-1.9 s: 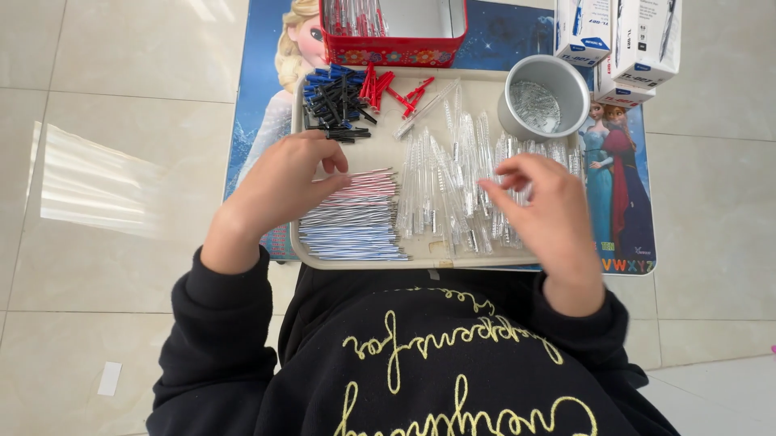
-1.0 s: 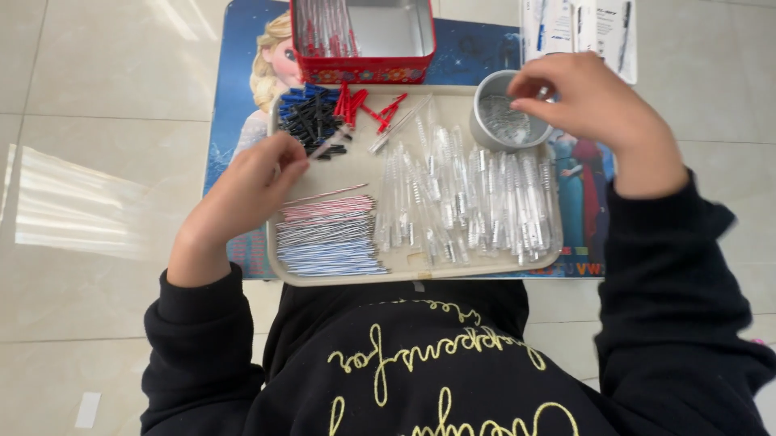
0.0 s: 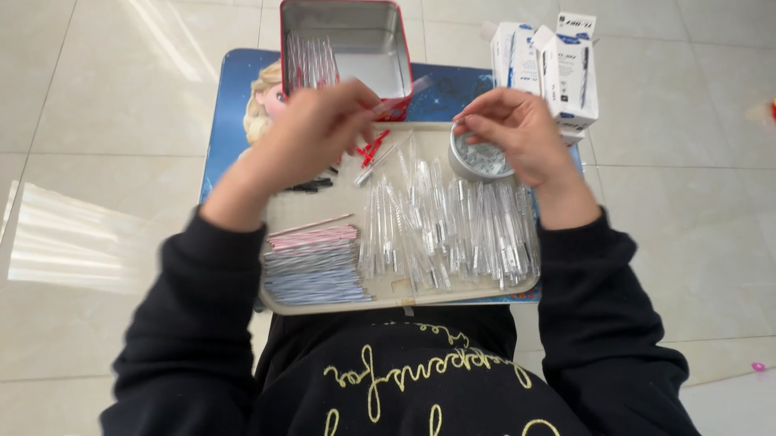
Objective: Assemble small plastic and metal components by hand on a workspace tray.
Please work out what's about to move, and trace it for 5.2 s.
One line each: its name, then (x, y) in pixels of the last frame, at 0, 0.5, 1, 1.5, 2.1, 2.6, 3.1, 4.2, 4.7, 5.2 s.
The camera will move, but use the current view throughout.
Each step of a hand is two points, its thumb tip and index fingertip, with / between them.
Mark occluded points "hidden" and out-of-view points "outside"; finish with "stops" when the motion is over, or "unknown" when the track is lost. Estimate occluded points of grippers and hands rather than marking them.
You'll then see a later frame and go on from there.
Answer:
red ink refill: (390, 103) (406, 141) (400, 152) (394, 127) (382, 99) (380, 108) (391, 119) hidden hidden hidden
clear plastic pen barrel: hidden hidden hidden hidden (458, 113) (455, 118) (452, 126) (448, 142) stops
red plastic pen clip: hidden hidden hidden hidden hidden hidden hidden (364, 145) (383, 123) (380, 124)
small metal spring: (457, 120) (442, 131) (427, 150) (421, 114) (411, 84) (413, 105) hidden hidden hidden hidden
left hand: (368, 119)/(377, 115) (385, 152)/(391, 149) (388, 155)/(390, 160) (380, 136)/(379, 141) (364, 109)/(363, 113) (360, 106)/(361, 114) (364, 110)/(364, 117) (365, 157)/(374, 149) (378, 131)/(375, 123) (374, 120)/(375, 122)
right hand: (466, 125)/(464, 113) (454, 132)/(452, 124) (432, 157)/(430, 149) (435, 180)/(409, 182) (459, 120)/(446, 115) (465, 121)/(443, 102) (459, 127)/(439, 108) (441, 147)/(429, 133) stops

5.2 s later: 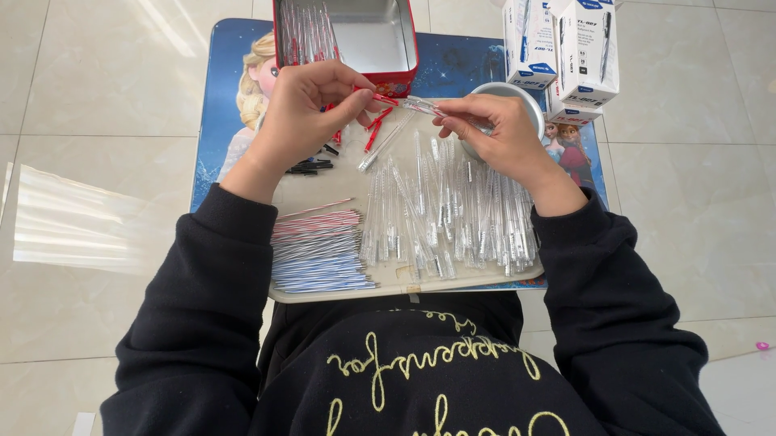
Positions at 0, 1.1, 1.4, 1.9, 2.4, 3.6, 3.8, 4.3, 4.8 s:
clear plastic pen barrel: (451, 117) (448, 121) (448, 126) (441, 119) (313, 33) hidden hidden hidden hidden
red plastic pen clip: (377, 97) (407, 116) (408, 122) (400, 112) hidden hidden hidden hidden hidden
left hand: (370, 93)/(372, 95) (388, 118)/(390, 106) (388, 123)/(391, 122) (381, 109)/(383, 105) (304, 49)/(307, 55) (145, 190)/(137, 175) (274, 238)/(266, 213) (389, 232)/(392, 214) (346, 217)/(348, 206)
right hand: (443, 123)/(432, 107) (439, 131)/(429, 113) (438, 134)/(427, 117) (442, 133)/(434, 108) (618, 21)/(601, 17) (346, 200)/(332, 161) (356, 201)/(349, 168) (425, 225)/(422, 209) (426, 221)/(451, 225)

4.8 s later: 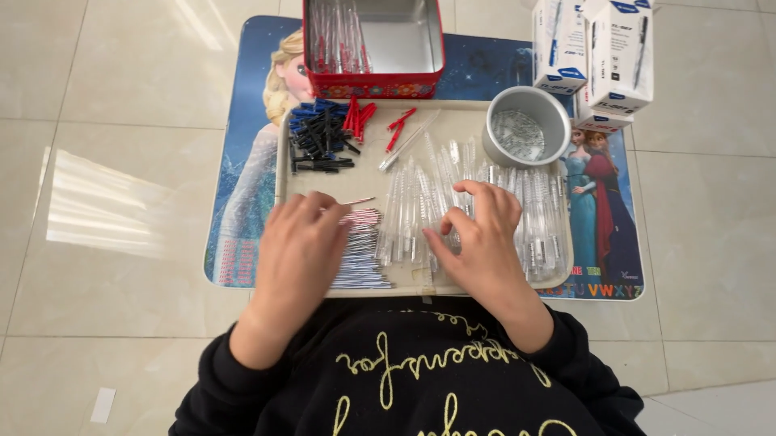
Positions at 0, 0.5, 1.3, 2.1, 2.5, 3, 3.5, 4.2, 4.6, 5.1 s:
red ink refill: (339, 206) (339, 206) (349, 209) (341, 201) (311, 181) (319, 186) (364, 199) (461, 254) (453, 260) (393, 228)
small metal spring: hidden hidden hidden hidden hidden hidden (549, 181) (502, 255) (480, 263) (426, 215)
left hand: (347, 223)/(350, 213) (319, 189)/(319, 193) (342, 211)/(340, 209) (327, 209)/(318, 211) (301, 188)/(300, 193) (304, 191)/(305, 195) (335, 213)/(347, 204) (411, 255)/(432, 241) (416, 259)/(437, 247) (365, 237)/(368, 236)
right hand: (425, 232)/(449, 237) (467, 249)/(469, 258) (448, 237)/(457, 244) (450, 238)/(459, 248) (559, 163)/(553, 156) (561, 134)/(556, 133) (554, 195)/(549, 185) (511, 260)/(506, 255) (485, 263)/(484, 260) (439, 231)/(469, 241)

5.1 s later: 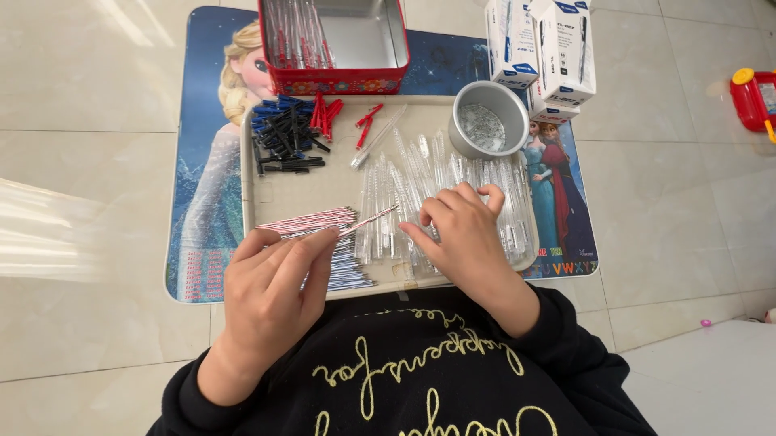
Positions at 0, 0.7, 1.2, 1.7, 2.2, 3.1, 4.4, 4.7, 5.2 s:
red ink refill: (356, 226) (395, 256) (405, 242) (409, 235) (408, 220) hidden hidden hidden hidden
clear plastic pen barrel: hidden (491, 174) (495, 199) (499, 207) (476, 208) (470, 198) (469, 208) (471, 216) (466, 226)
red plastic pen clip: (363, 134) (363, 134) (363, 134) (363, 134) (363, 134) (360, 130) (405, 217) (402, 221) (417, 234)
small metal spring: (388, 211) (433, 248) (439, 234) hidden hidden hidden hidden hidden hidden
left hand: (329, 239)/(332, 238) (361, 262)/(368, 258) (370, 250)/(377, 245) (364, 243)/(373, 238) (348, 230)/(367, 226) (350, 139)/(352, 133) (376, 228)/(380, 220) (363, 224)/(380, 225) (409, 254)/(403, 230)
right hand: (401, 226)/(430, 232) (494, 182)/(483, 206) (490, 192)/(485, 203) (485, 202)/(477, 214) (471, 204)/(451, 207) (475, 201)/(453, 191) (464, 208)/(445, 202) (454, 216)/(437, 209) (449, 232)/(429, 224)

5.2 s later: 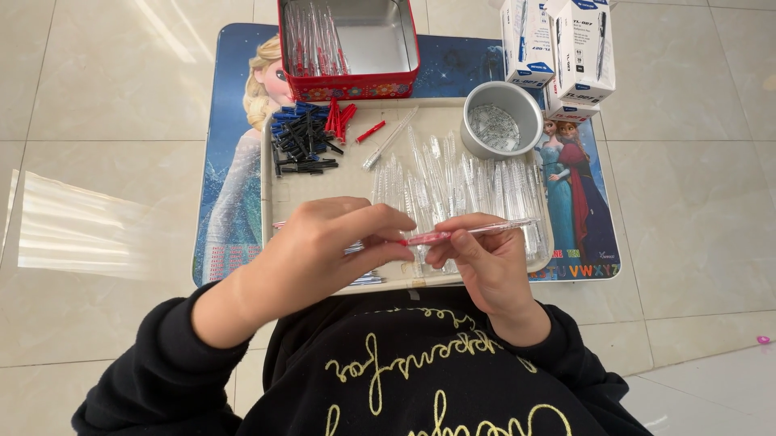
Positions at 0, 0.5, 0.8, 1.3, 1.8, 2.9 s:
clear plastic pen barrel: (470, 231) (380, 121) (309, 34) hidden hidden hidden
red ink refill: hidden hidden hidden hidden (320, 222) (298, 154)
left hand: (410, 258)/(404, 234) (365, 136)/(351, 137) (309, 48)/(292, 61) (261, 65)/(274, 75) (320, 233)/(317, 222) (289, 164)/(290, 175)
right hand: (455, 237)/(437, 229) (480, 227)/(453, 190) (474, 220)/(457, 194) (484, 209)/(473, 191) (512, 205)/(497, 194) (502, 132)/(496, 132)

